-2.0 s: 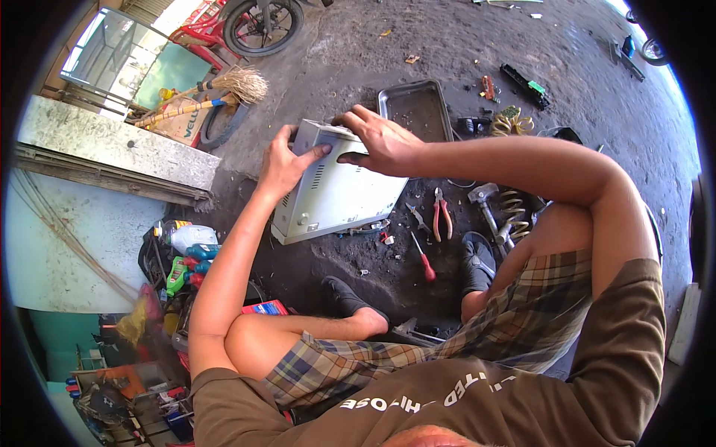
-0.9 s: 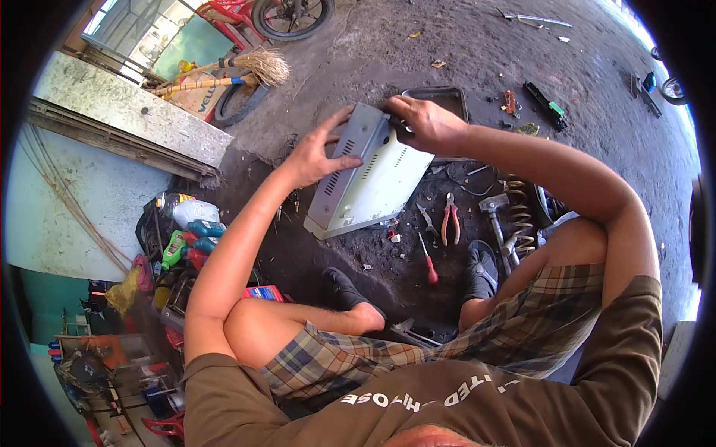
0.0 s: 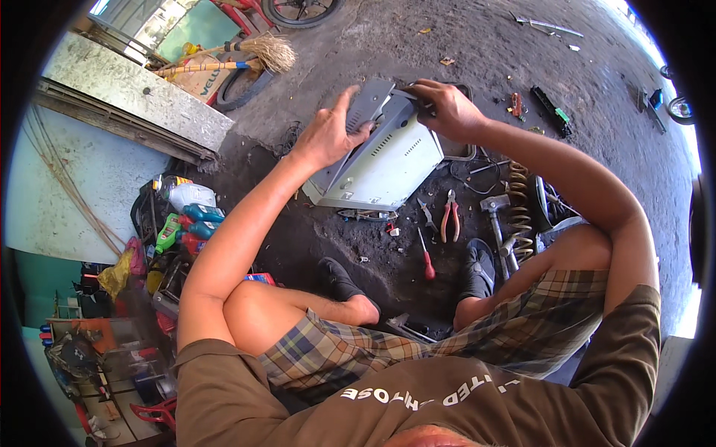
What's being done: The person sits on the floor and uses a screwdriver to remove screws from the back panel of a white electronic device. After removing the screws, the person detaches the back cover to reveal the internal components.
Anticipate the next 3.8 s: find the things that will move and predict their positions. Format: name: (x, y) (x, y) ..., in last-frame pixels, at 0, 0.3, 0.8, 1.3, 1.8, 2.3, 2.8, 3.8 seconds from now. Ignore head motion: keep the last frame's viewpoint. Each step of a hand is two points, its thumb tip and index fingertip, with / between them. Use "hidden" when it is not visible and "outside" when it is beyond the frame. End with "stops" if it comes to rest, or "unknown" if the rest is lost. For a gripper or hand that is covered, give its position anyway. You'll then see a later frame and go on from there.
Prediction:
white electronic device chassis: (386, 162) (387, 162) (391, 156) (391, 162) (409, 158) (426, 158) (431, 170) (437, 170)
grey vented metal cover: (349, 140) (354, 132) (352, 146) (341, 146) (344, 148) (353, 148) (314, 131) (296, 151)
metal back panel with port holes: hidden hidden hidden hidden hidden (416, 114) (392, 128) (421, 115)
left hand: (373, 125)/(353, 90) (371, 127)/(347, 103) (376, 116)/(344, 110) (361, 114)/(332, 112) (327, 112)/(304, 112) (344, 133)/(318, 115) (286, 115)/(281, 85) (252, 155)/(260, 158)
right hand: (421, 116)/(402, 89) (414, 118)/(396, 87) (407, 96)/(392, 75) (404, 101)/(385, 82) (434, 99)/(415, 81) (455, 106)/(439, 91) (430, 119)/(449, 100) (446, 110)/(466, 97)

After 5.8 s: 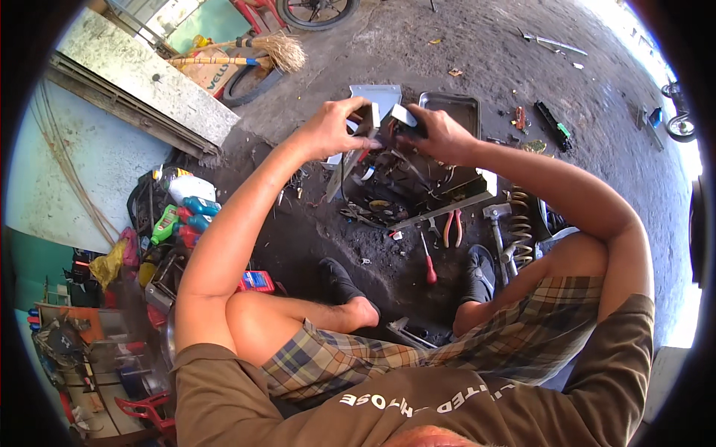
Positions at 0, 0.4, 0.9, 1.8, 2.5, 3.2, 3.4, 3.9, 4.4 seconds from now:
metal back panel with port holes: (349, 162) (350, 179) (342, 197) (376, 185) (370, 183) (373, 183) (367, 183) (375, 185) (382, 184)
left hand: (374, 149)/(373, 109) (356, 166)/(350, 144) (360, 115)/(367, 125) (372, 121)/(374, 121) (368, 122)/(371, 121) (359, 121)/(365, 118) (353, 121)/(361, 119) (360, 111)/(364, 114) (359, 109)/(364, 109)
right hand: (399, 142)/(405, 117) (403, 120)/(414, 99) (403, 121)/(399, 84) (374, 136)/(377, 114) (371, 135)/(366, 119) (366, 132)/(366, 122) (363, 134)/(358, 122) (361, 123)/(368, 116) (366, 114)/(367, 106)

